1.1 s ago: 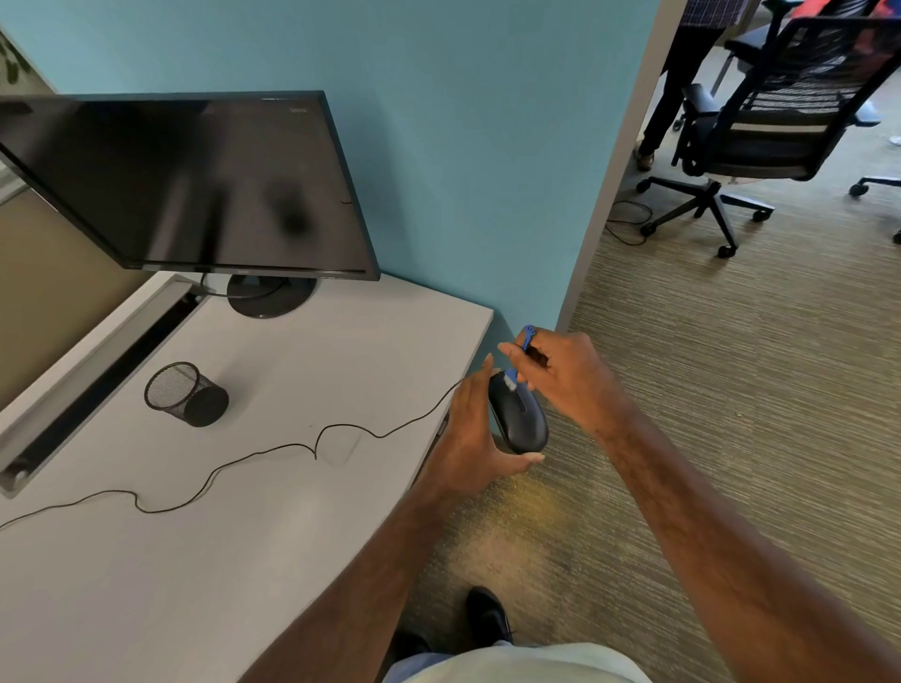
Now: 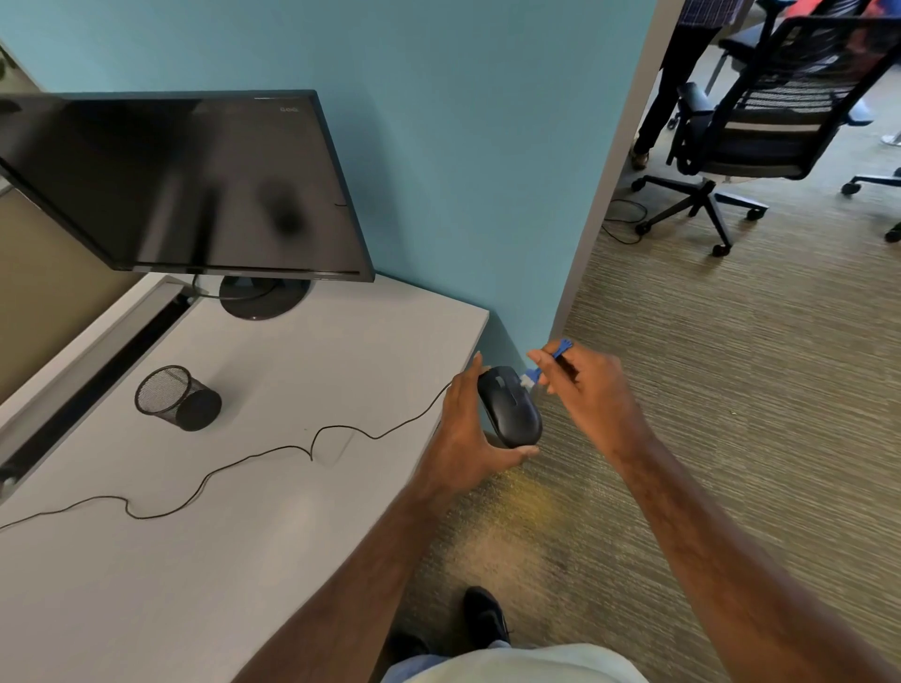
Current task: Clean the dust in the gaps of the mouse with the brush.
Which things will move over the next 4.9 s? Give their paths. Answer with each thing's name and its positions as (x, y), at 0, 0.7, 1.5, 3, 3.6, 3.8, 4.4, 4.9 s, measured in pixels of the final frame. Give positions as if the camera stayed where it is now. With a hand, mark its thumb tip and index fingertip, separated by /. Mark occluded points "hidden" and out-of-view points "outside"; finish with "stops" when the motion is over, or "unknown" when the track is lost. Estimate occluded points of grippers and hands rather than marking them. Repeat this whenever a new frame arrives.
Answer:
black wired mouse: (510, 406) (506, 398) (500, 396) (461, 402) (382, 417) (357, 421) (308, 424) (298, 427)
small blue brush: (546, 363) (570, 376) (557, 387) (520, 398) (450, 388) (419, 389) (375, 392) (365, 390)
left hand: (535, 454)/(480, 363) (533, 444)/(476, 357) (532, 439)/(463, 352) (497, 438)/(423, 364) (425, 447)/(347, 387) (402, 448)/(326, 394) (352, 446)/(287, 409) (342, 447)/(285, 417)
right hand: (532, 358)/(533, 367) (564, 373)/(553, 379) (545, 387)/(535, 395) (514, 394)/(507, 401) (436, 385)/(435, 389) (405, 387)/(407, 393) (364, 391)/(366, 395) (358, 388)/(358, 391)

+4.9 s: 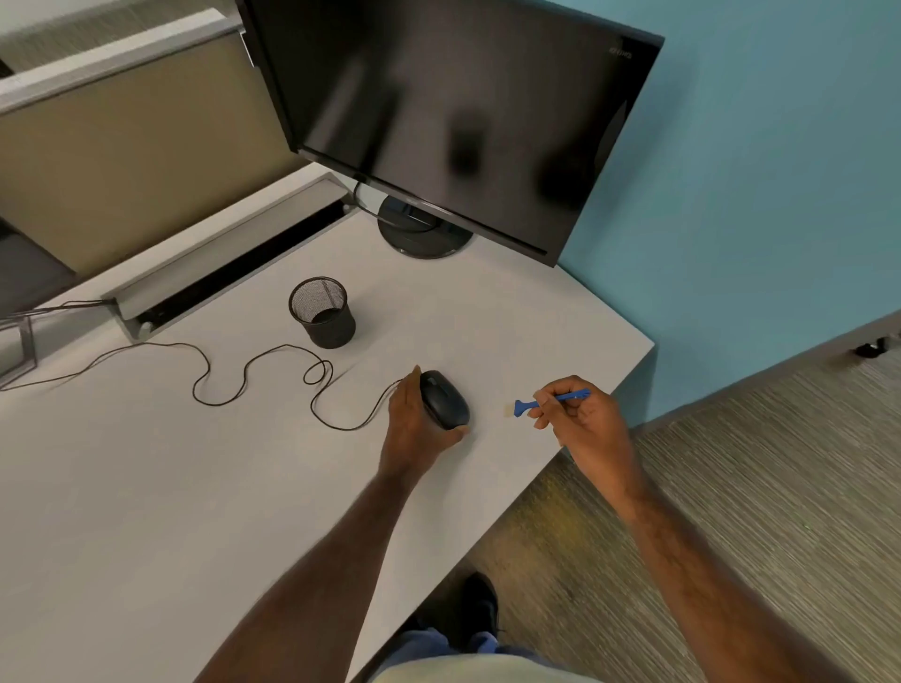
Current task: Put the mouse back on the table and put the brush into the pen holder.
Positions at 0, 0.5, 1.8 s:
black wired mouse: (443, 399) (443, 402) (419, 412)
small blue brush: (548, 401) (527, 397) (327, 293)
left hand: (473, 434)/(422, 376) (470, 437)/(423, 382) (259, 505)/(208, 474)
right hand: (541, 396)/(538, 399) (519, 393)/(517, 396) (323, 288)/(328, 287)

